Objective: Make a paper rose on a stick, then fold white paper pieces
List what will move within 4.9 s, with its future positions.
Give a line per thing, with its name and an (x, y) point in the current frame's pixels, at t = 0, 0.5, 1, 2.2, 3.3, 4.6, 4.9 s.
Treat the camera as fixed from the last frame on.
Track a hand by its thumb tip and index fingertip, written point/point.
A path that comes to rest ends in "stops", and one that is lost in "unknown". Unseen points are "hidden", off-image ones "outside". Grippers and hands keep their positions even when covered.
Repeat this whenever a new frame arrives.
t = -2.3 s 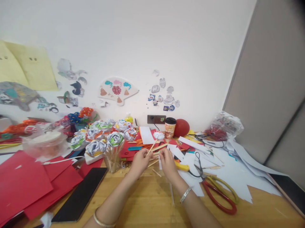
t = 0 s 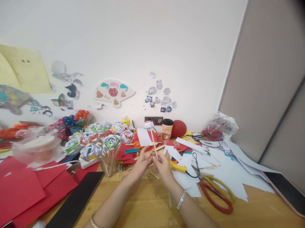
white and orange paper rose on a stick: (149, 126) (136, 134) (162, 125) (142, 130) (142, 129) (146, 127) (141, 129)
left hand: (153, 158)/(150, 147) (153, 156)/(154, 145) (156, 155)/(156, 148) (150, 153)/(149, 158) (152, 154)/(151, 160) (147, 151)/(148, 156) (147, 150)/(151, 150)
right hand: (153, 156)/(152, 155) (154, 158)/(152, 162) (161, 154)/(160, 160) (151, 160)/(150, 167) (152, 158)/(150, 165) (154, 158)/(152, 163) (151, 160)/(146, 162)

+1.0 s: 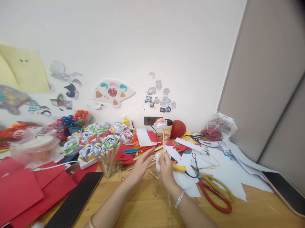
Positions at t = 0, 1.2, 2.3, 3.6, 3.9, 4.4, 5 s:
white and orange paper rose on a stick: (161, 125) (141, 130) (141, 129) (145, 127) (140, 129) (168, 144) (174, 153)
left hand: (155, 155)/(155, 148) (149, 153)/(148, 158) (151, 155)/(150, 160) (146, 151)/(147, 157) (146, 150)/(150, 150) (155, 158)/(158, 161) (162, 165)/(164, 167)
right hand: (160, 154)/(159, 160) (150, 160)/(149, 167) (151, 158)/(149, 165) (153, 158)/(151, 164) (150, 160)/(145, 162) (175, 156)/(173, 138) (169, 154)/(178, 141)

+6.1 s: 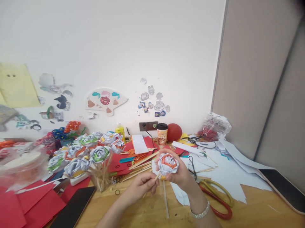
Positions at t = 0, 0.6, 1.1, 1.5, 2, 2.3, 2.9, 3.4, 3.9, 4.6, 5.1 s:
white and orange paper rose on a stick: (167, 164) (166, 164) (163, 166) (165, 163) (163, 165) (159, 163) (152, 158) (141, 173) (141, 170) (139, 172) (135, 177)
left hand: (156, 180)/(155, 189) (155, 180)/(155, 188) (154, 178)/(151, 186) (155, 177)/(154, 186) (155, 178)/(155, 186) (153, 177)/(155, 181) (150, 171)/(148, 158) (153, 175)/(143, 163) (150, 169)/(145, 164) (152, 175)/(144, 164) (136, 178)/(138, 165)
right hand: (167, 179)/(161, 153) (172, 187)/(161, 150) (161, 183)/(158, 156) (157, 178)/(162, 149) (159, 189)/(160, 150) (163, 185)/(166, 143) (152, 165)/(148, 161) (146, 175)/(138, 178) (146, 175)/(138, 173) (144, 179)/(136, 175) (142, 181)/(139, 170)

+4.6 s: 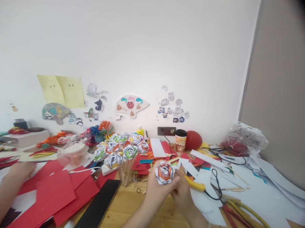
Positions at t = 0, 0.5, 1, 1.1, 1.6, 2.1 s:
white and orange paper rose on a stick: (164, 173) (162, 177) (72, 93) (91, 91) (99, 100) (101, 124)
clear plastic cup of paper roses: (124, 158) (124, 158) (124, 158) (124, 158) (124, 158) (131, 153)
left hand: (177, 179)/(169, 166) (163, 178)/(166, 166) (99, 102)/(75, 79) (107, 99)/(91, 82) (111, 106)/(100, 95) (113, 124)/(103, 119)
right hand: (170, 181)/(161, 175) (167, 182)/(164, 171) (200, 167)/(198, 163) (195, 168)/(194, 164) (160, 171)/(162, 161) (127, 163)/(139, 154)

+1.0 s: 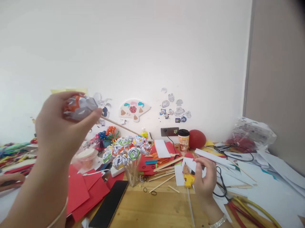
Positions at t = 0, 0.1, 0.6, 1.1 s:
white and orange paper rose on a stick: (81, 108) (96, 103) (103, 109) (107, 130)
clear plastic cup of paper roses: (130, 158) (130, 158) (130, 158) (136, 155)
left hand: (103, 112)/(83, 96) (109, 108)/(96, 96) (114, 113)/(103, 105) (117, 129)/(108, 125)
right hand: (199, 165)/(198, 160) (195, 166)/(194, 162) (164, 170)/(165, 161) (133, 165)/(144, 155)

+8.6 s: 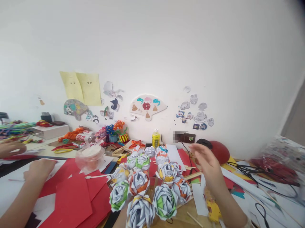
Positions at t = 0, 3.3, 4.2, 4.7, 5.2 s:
right hand: (196, 151)/(192, 145) (183, 222)/(176, 219) unknown

